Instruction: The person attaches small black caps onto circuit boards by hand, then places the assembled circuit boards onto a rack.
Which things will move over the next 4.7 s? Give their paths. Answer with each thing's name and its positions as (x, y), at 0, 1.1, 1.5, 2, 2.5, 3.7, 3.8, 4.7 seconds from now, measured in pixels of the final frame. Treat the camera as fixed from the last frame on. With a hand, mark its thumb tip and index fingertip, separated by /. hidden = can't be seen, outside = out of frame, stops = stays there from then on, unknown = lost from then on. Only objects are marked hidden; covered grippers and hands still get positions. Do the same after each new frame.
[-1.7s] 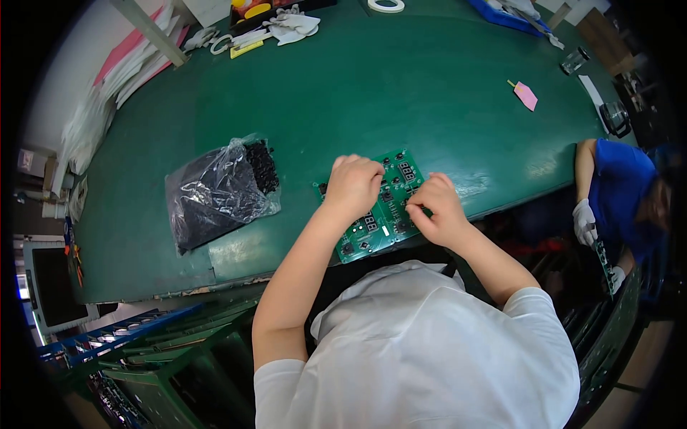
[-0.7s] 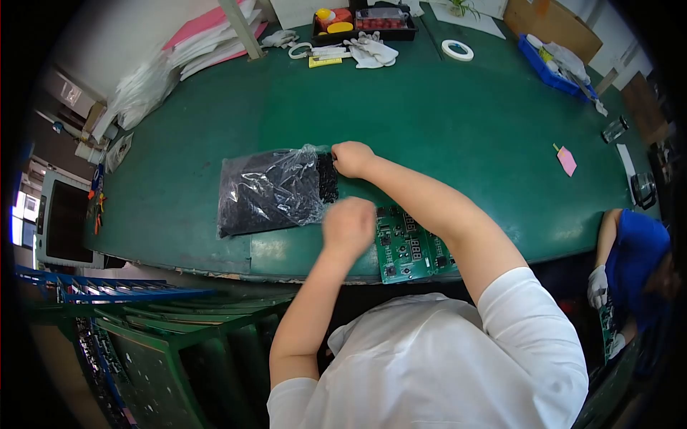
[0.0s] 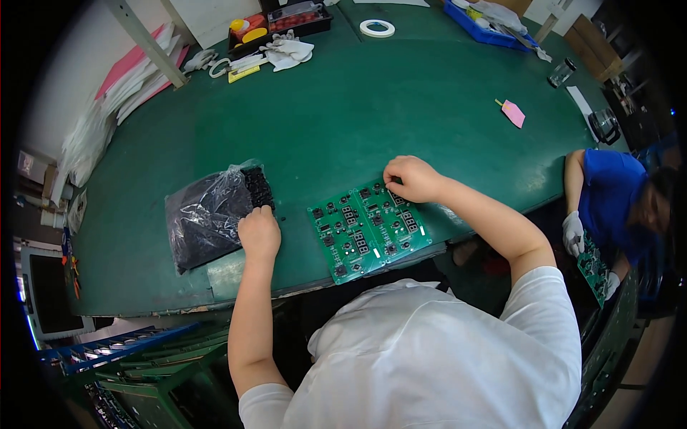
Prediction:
bunch of small black caps: (258, 188) (258, 188) (258, 188) (250, 195) (267, 190) (279, 186) stops
left hand: (269, 216)/(268, 218) (386, 209)/(385, 209) (387, 207)/(387, 200) (410, 210)/(404, 189) (331, 209)/(327, 208) (329, 194)/(331, 189) (347, 195)/(347, 193) (390, 211)/(387, 211)
right hand: (390, 187)/(392, 185) (383, 175)/(385, 175) (305, 185)/(300, 177) (254, 219)/(237, 200) (291, 202)/(275, 195) (347, 130)/(350, 126) (351, 129)/(354, 127) (389, 173)/(388, 173)

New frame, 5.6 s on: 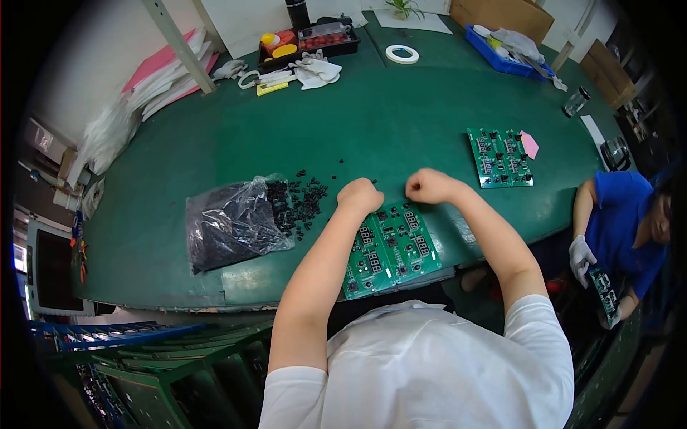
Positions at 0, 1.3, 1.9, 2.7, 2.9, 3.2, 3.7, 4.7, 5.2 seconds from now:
left hand: (376, 194)/(366, 196) (368, 179)/(369, 175) (399, 189)/(400, 192) (418, 221)/(414, 220) (428, 241)/(416, 228) (405, 232)/(403, 214) (300, 238)/(293, 241) (399, 248)/(398, 246) (403, 257)/(398, 258)
right hand: (407, 192)/(405, 192) (415, 214)/(413, 213) (413, 218)/(412, 216) (420, 190)/(416, 191) (377, 171)/(375, 166) (340, 174)/(336, 171) (330, 176)/(327, 171) (423, 226)/(422, 221) (418, 234)/(418, 231)

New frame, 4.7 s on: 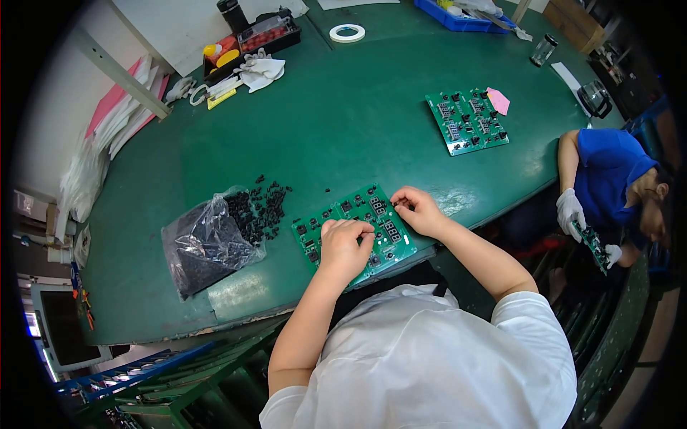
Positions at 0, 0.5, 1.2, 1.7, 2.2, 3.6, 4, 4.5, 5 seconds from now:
left hand: (371, 237)/(370, 234) (378, 244)/(373, 246) (381, 242)/(377, 240) (373, 241)/(371, 242) (308, 192)/(304, 189) (397, 274)/(398, 261) (399, 270)/(400, 258) (293, 268)/(284, 261) (317, 242)/(299, 253)
right hand: (396, 207)/(393, 203) (391, 217)/(390, 214) (337, 180)/(335, 177) (369, 192)/(368, 190) (390, 240)/(390, 238) (415, 218)/(417, 216) (408, 209)/(406, 202) (387, 199)/(382, 181) (407, 176)/(398, 179)

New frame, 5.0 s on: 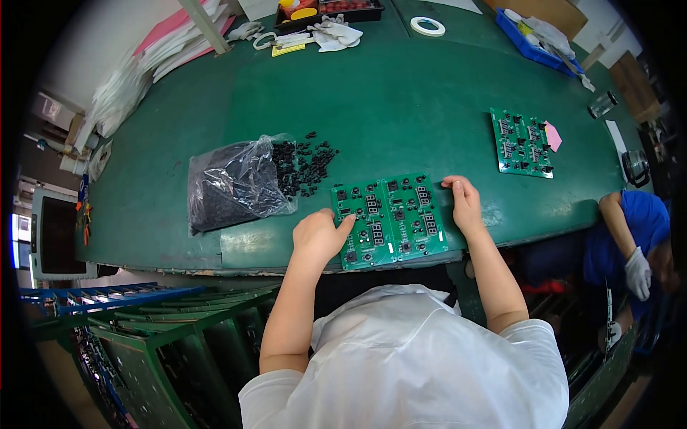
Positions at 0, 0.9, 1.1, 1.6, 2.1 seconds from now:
green circuit board with digit displays: (389, 220) (319, 228) (163, 302) outside (159, 428)
left hand: (353, 218)/(329, 223) (266, 250)/(265, 257) (148, 349)/(161, 351) outside outside

